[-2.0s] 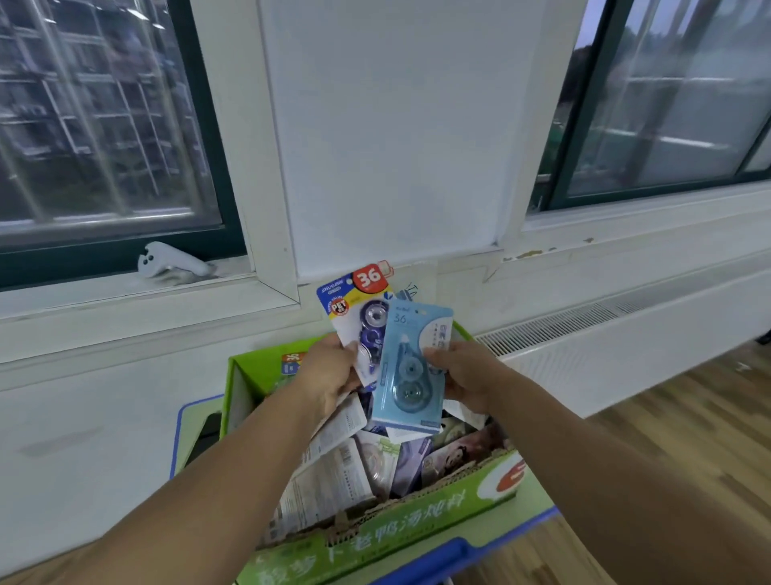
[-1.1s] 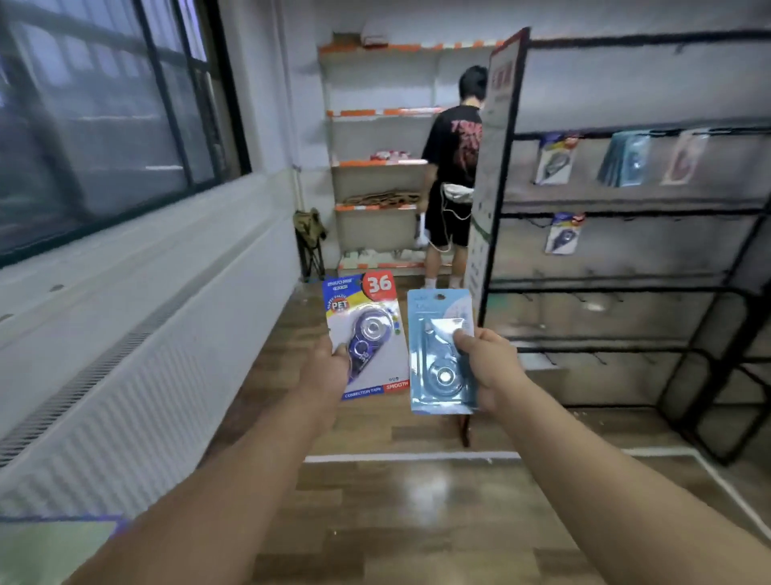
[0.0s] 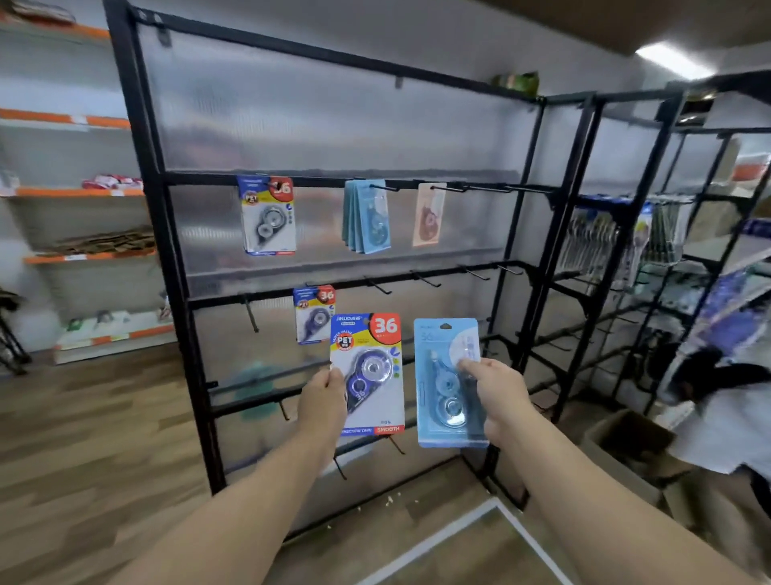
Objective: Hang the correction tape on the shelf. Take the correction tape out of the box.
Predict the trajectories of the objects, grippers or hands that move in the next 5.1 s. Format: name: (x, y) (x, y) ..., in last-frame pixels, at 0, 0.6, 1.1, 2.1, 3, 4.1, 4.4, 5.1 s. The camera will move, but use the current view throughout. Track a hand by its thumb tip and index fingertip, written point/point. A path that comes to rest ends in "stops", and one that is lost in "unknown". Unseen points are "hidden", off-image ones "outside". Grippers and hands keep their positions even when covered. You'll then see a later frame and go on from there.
dark blue correction tape pack with red 36 label: (367, 374) (341, 335) (334, 335) (319, 310) (328, 301) (328, 301) hidden hidden
light blue correction tape pack: (449, 382) (409, 311) (395, 311) (413, 293) (386, 220) (388, 213) hidden hidden
left hand: (337, 369)/(351, 384) (319, 336)/(331, 342) (314, 336)/(322, 341) (304, 310)/(289, 314) (372, 238)/(377, 244) (300, 318)/(307, 324) (63, 511)/(88, 521) unknown
right hand: (456, 365)/(457, 368) (408, 302)/(411, 306) (394, 304)/(394, 308) (414, 288)/(416, 291) (385, 206)/(388, 217) (308, 303)/(330, 313) (91, 457)/(161, 440) unknown

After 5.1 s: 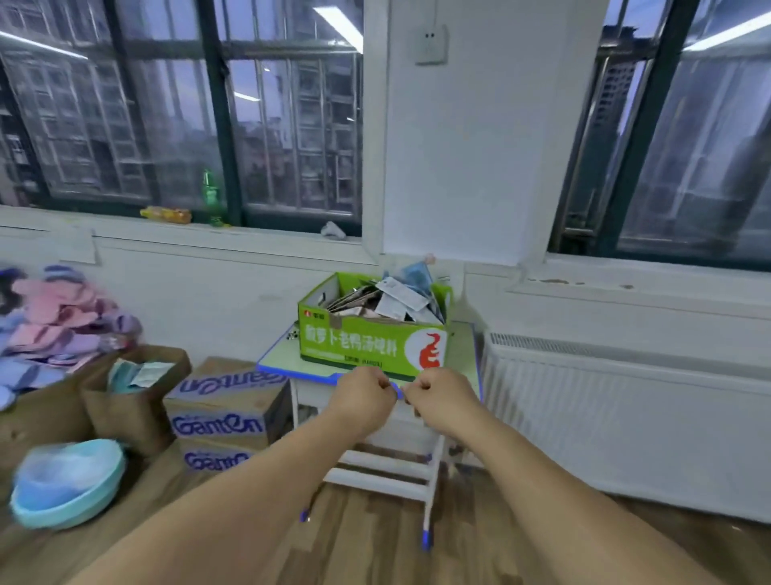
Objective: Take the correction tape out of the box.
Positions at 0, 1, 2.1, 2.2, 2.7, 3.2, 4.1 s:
pink correction tape pack: hidden hidden (368, 272) (366, 274) (372, 302) (381, 312) (432, 266)
light blue correction tape pack: hidden hidden (405, 273) (407, 277) (414, 282) (419, 294) (478, 299)
left hand: (382, 388)/(384, 402) (349, 290)/(346, 292) (361, 254)/(360, 259) (362, 253)/(363, 260) (350, 301)/(345, 298) (371, 310)/(373, 295) (426, 261)/(429, 269)
right hand: (405, 386)/(416, 409) (392, 297)/(394, 299) (406, 255)/(405, 263) (409, 257)/(409, 264) (416, 262)/(414, 266) (421, 270)/(425, 277) (482, 283)/(472, 283)

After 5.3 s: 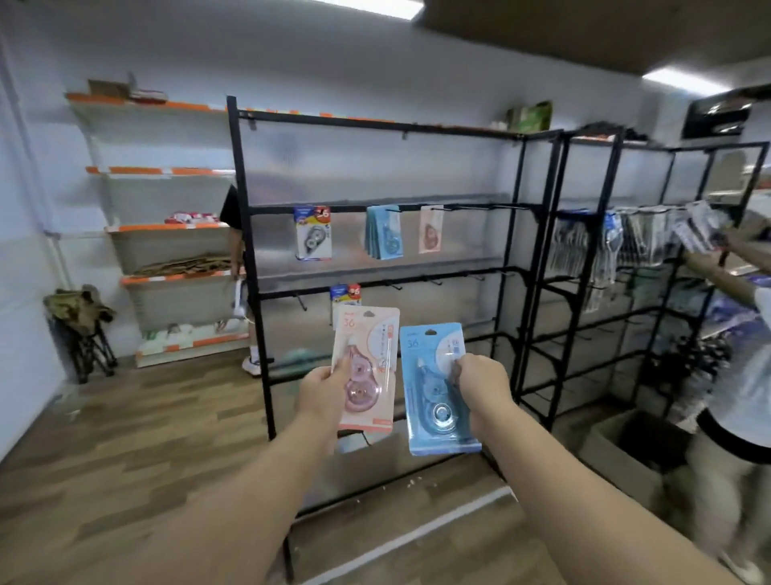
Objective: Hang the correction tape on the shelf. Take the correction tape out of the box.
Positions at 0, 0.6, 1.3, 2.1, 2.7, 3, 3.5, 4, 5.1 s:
pink correction tape pack: (365, 368) (401, 283) (374, 259) (367, 255) (453, 241) (452, 237) (443, 236) (432, 224) hidden
light blue correction tape pack: (438, 388) (445, 285) (402, 236) (389, 232) (389, 232) (389, 232) (389, 232) (389, 232) hidden
left hand: (354, 351)/(359, 372) (395, 270)/(399, 281) (370, 252)/(375, 258) (364, 246)/(366, 255) (448, 235)/(449, 240) (449, 233)/(449, 237) (440, 235)/(438, 238) (421, 247)/(425, 246) outside
right hand: (460, 370)/(458, 370) (455, 276)/(454, 275) (418, 218)/(414, 228) (403, 217)/(403, 230) (461, 216)/(463, 234) (460, 214)/(465, 225) (451, 214)/(453, 226) (440, 243)/(444, 249) outside

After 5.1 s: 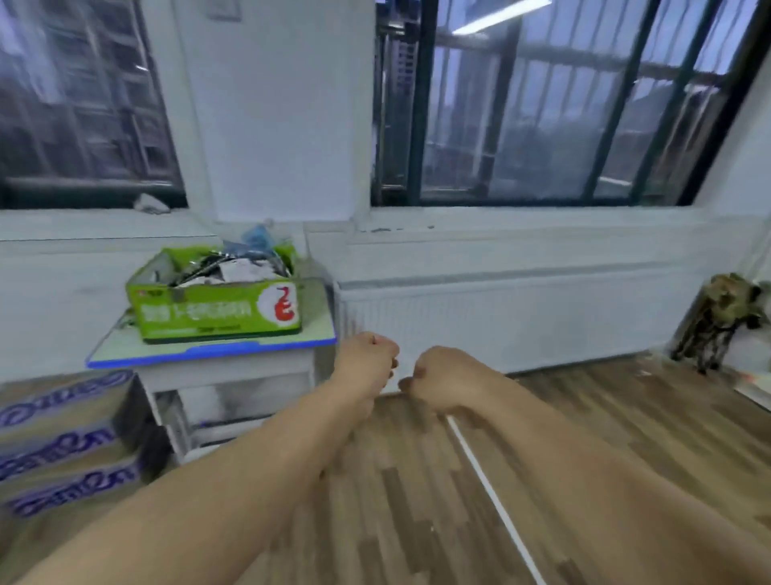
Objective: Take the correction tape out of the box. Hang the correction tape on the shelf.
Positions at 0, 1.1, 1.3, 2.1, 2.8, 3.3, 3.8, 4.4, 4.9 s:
purple correction tape pack: hidden hidden hidden (195, 249) (213, 242) (214, 239) (243, 219) (319, 267) (542, 465)
purple correction tape pack: hidden hidden hidden (245, 278) (251, 261) (264, 240) (287, 221) (338, 269) (548, 570)
left hand: (391, 350)/(396, 356) (174, 252)/(176, 251) (169, 250)/(170, 248) (182, 251)/(183, 250) (204, 247)/(198, 246) (200, 242)/(202, 243) (231, 222)/(229, 223) (309, 261)/(304, 267) (509, 430)/(511, 447)
right hand: (401, 382)/(420, 401) (221, 269)/(225, 272) (221, 268)/(225, 270) (233, 266)/(243, 266) (231, 249)/(242, 255) (267, 236)/(271, 238) (292, 217)/(294, 227) (365, 281)/(353, 277) outside

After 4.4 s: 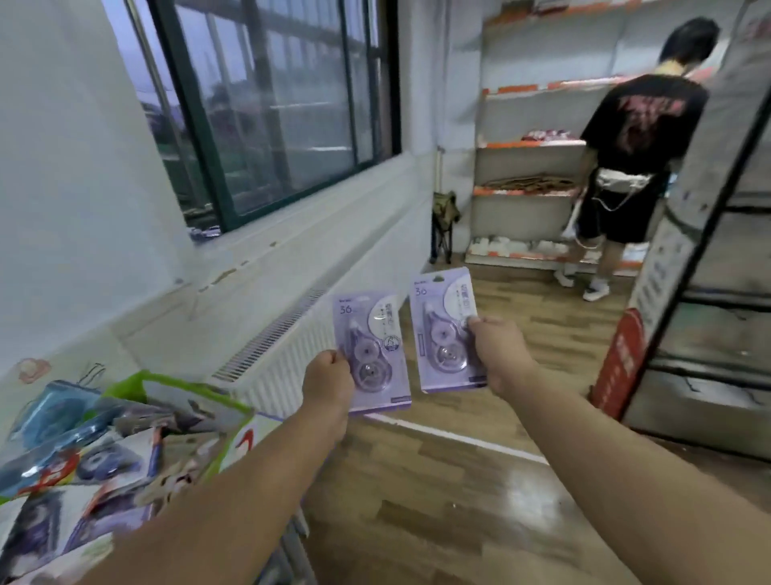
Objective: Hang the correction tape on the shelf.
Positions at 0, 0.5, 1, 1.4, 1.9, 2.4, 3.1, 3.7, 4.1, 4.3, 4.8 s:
purple correction tape pack: (371, 352) outside outside outside outside outside outside outside outside outside outside
purple correction tape pack: (447, 330) outside outside outside outside outside outside outside outside stops
left hand: (337, 358)/(349, 369) (767, 338)/outside outside outside outside outside outside outside outside outside outside
right hand: (468, 323)/(458, 328) outside outside outside outside outside outside outside outside outside outside

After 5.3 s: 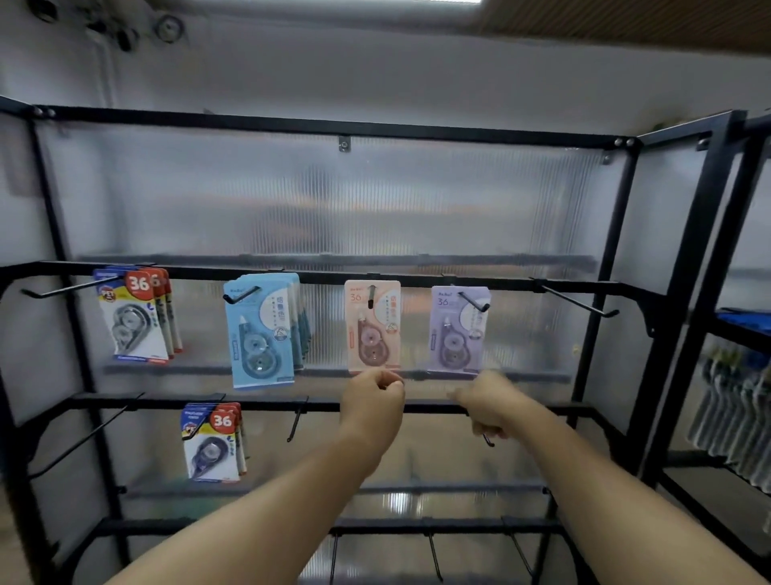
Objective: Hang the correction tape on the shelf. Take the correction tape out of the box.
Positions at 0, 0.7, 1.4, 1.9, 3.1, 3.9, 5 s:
left hand: (396, 382)/(409, 384) outside unknown
right hand: (450, 389)/(463, 411) outside unknown

